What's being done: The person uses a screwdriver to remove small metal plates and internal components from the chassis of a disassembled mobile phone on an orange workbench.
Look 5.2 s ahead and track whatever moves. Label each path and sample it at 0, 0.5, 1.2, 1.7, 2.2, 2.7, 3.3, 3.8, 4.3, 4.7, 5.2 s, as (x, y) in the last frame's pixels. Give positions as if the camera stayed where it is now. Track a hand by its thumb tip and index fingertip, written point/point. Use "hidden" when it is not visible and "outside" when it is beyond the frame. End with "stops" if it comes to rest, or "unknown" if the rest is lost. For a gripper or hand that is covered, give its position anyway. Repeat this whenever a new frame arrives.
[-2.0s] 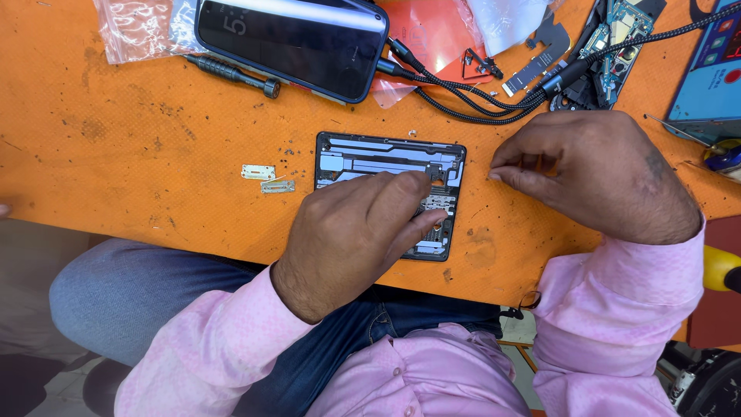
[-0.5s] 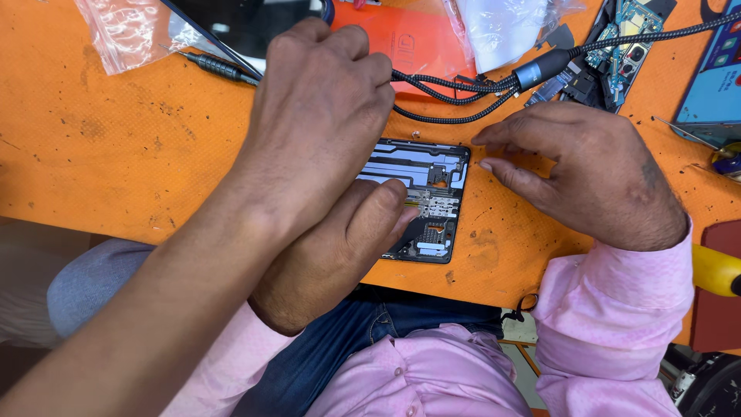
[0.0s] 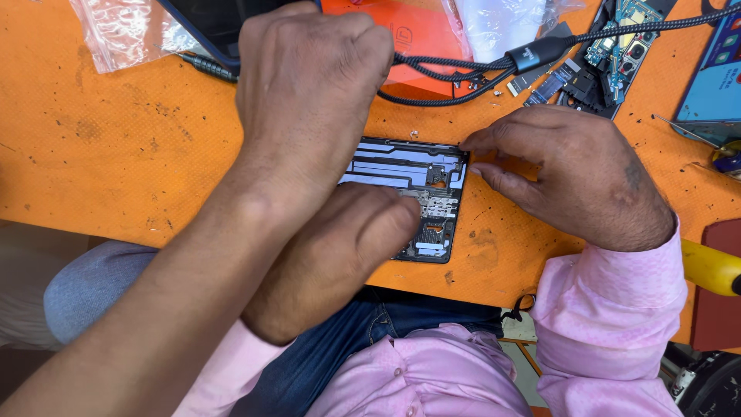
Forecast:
black braided multi-head charging cable: (504, 65) (504, 65) (504, 65) (501, 101) (474, 107) (495, 24) (495, 46) stops
left hand: (369, 63)/(357, 67) (307, 23)/(317, 27) (193, 208)/(192, 161) (398, 243)/(411, 215) (385, 234)/(405, 200) (390, 227)/(406, 192) (387, 238)/(411, 204) (401, 218)/(385, 186) (425, 225)/(407, 189) (429, 228)/(416, 193) (415, 231)/(426, 197)
right hand: (480, 173)/(476, 147) (489, 157)/(489, 133) (478, 157)/(483, 133) (484, 158)/(482, 112) (470, 119)/(476, 93) (508, 38)/(513, 27) (483, 98)/(490, 87) (432, 200)/(420, 181) (485, 173)/(482, 153) (503, 177)/(499, 156) (502, 178)/(498, 158)

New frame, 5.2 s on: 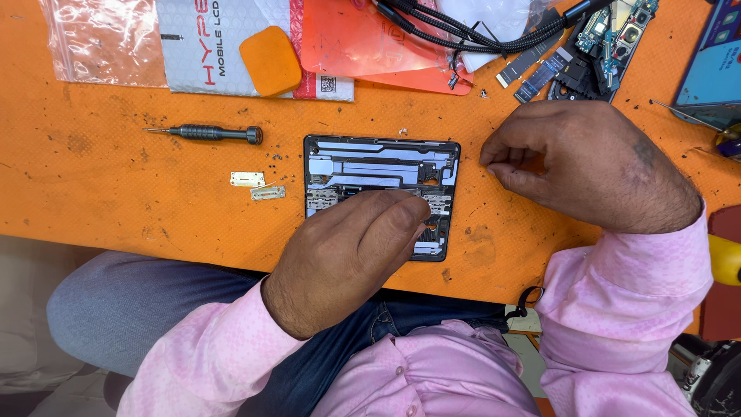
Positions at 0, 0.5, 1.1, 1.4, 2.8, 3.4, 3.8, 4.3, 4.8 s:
black precision screwdriver with ribbed grip: hidden hidden hidden hidden hidden hidden hidden (401, 210) (368, 207)
left hand: (411, 234)/(421, 200) (420, 237)/(420, 208) (413, 238)/(422, 206) (436, 265)/(452, 239) (416, 247)/(436, 217) (412, 253)/(437, 219) (416, 236)/(422, 202) (423, 225)/(404, 184) (396, 216)/(352, 171)
right hand: (497, 176)/(493, 156) (498, 177)/(494, 156) (496, 180)/(494, 158) (500, 178)/(496, 157) (472, 187)/(469, 169) (467, 197)/(455, 177) (465, 203)/(453, 184) (450, 224)/(443, 202) (506, 169)/(500, 150)

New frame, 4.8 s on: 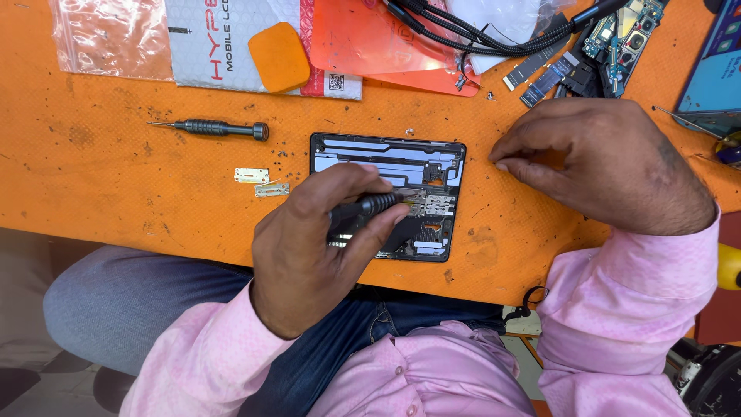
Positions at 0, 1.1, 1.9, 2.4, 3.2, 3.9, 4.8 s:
black precision screwdriver with ribbed grip: (373, 205) hidden (370, 224) (342, 215) (360, 191) (332, 194) (328, 200)
small silver slotted metal plate: hidden (401, 194) (486, 127) (490, 143) hidden hidden (493, 144)
small metal plate with yellow strip: hidden hidden (402, 209) (402, 209) (403, 212) (428, 196) (504, 141)
left hand: (399, 215)/(358, 168) (381, 233)/(363, 227) (383, 231)/(350, 221) (368, 224)/(320, 187) (389, 203)/(352, 145) (366, 203)/(313, 152) (364, 210)/(311, 153)
right hand: (508, 171)/(503, 152) (433, 208)/(422, 180) (502, 128)/(512, 106) (511, 162)/(512, 133) (442, 228)/(437, 193) (450, 209)/(447, 194) (528, 145)/(531, 129)

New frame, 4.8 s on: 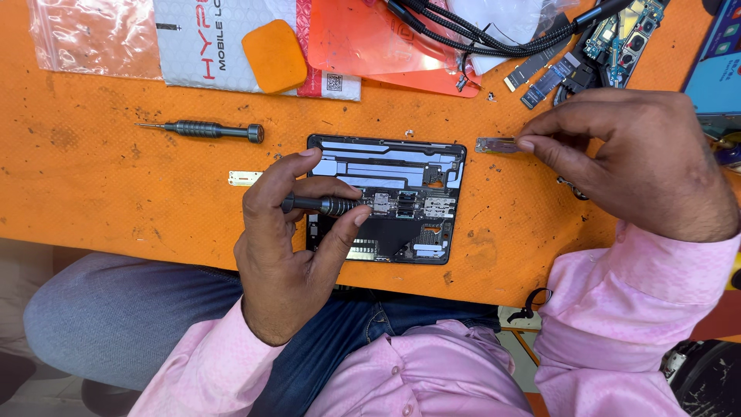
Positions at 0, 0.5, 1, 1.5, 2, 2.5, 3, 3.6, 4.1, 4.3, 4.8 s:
black precision screwdriver with ribbed grip: (324, 205) (322, 206) (263, 201) (365, 212) (537, 325) (524, 341) (487, 334) (322, 230) hidden hidden hidden
small metal plate with yellow strip: (505, 141) (489, 128) stops
left hand: (361, 213)/(306, 156) (360, 214)/(304, 158) (321, 204)/(232, 160) (393, 269)/(410, 241) (519, 358)/(539, 350) (497, 361)/(506, 349) (458, 374)/(475, 359) (365, 232)/(310, 193) (438, 228)/(433, 182) (437, 231)/(436, 184) (444, 261)/(460, 237)
right hand: (528, 145)/(531, 128) (508, 126)/(519, 110) (546, 97)/(558, 95) (607, 91)/(623, 103) (624, 200)/(630, 206) (654, 224)/(672, 220) (465, 247)/(480, 216) (461, 251)/(475, 226) (462, 172)/(468, 154) (472, 169)/(474, 156) (505, 137)/(520, 133)

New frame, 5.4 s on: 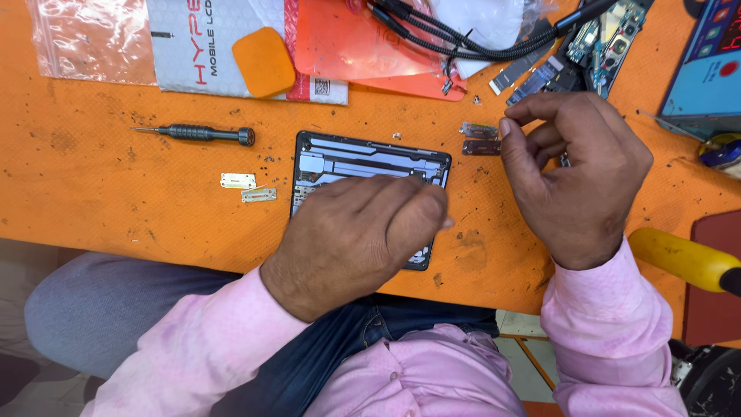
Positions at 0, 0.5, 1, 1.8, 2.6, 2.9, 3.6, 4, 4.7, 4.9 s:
left hand: (433, 222)/(447, 190) (427, 228)/(448, 191) (415, 232)/(441, 192) (408, 224)/(434, 181) (422, 216)/(410, 172) (415, 241)/(440, 198) (448, 233)/(457, 215) (436, 243)/(459, 215) (432, 227)/(460, 195) (431, 238)/(461, 203)
right hand: (511, 119)/(524, 117) (535, 108)/(540, 108) (501, 120)/(510, 111) (449, 200)/(440, 173) (473, 185)/(476, 168) (477, 180)/(483, 161) (486, 175)/(488, 156) (489, 183)/(486, 165) (467, 177)/(465, 162) (465, 179)/(464, 164)

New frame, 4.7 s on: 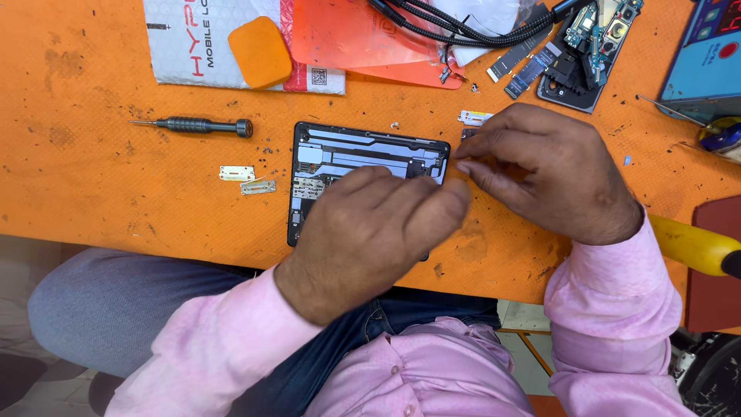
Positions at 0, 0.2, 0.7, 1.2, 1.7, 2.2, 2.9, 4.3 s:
left hand: (434, 218)/(462, 185) (434, 229)/(464, 193) (425, 223)/(451, 189) (434, 207)/(424, 172) (433, 205)/(423, 164) (453, 238)/(471, 214) (447, 214)/(464, 191) (432, 226)/(463, 193)
right hand: (470, 168)/(468, 152) (468, 170)/(467, 154) (467, 173)/(465, 154) (460, 198)/(457, 166) (490, 175)/(490, 155) (494, 181)/(488, 154) (506, 163)/(497, 144) (481, 183)/(475, 165)

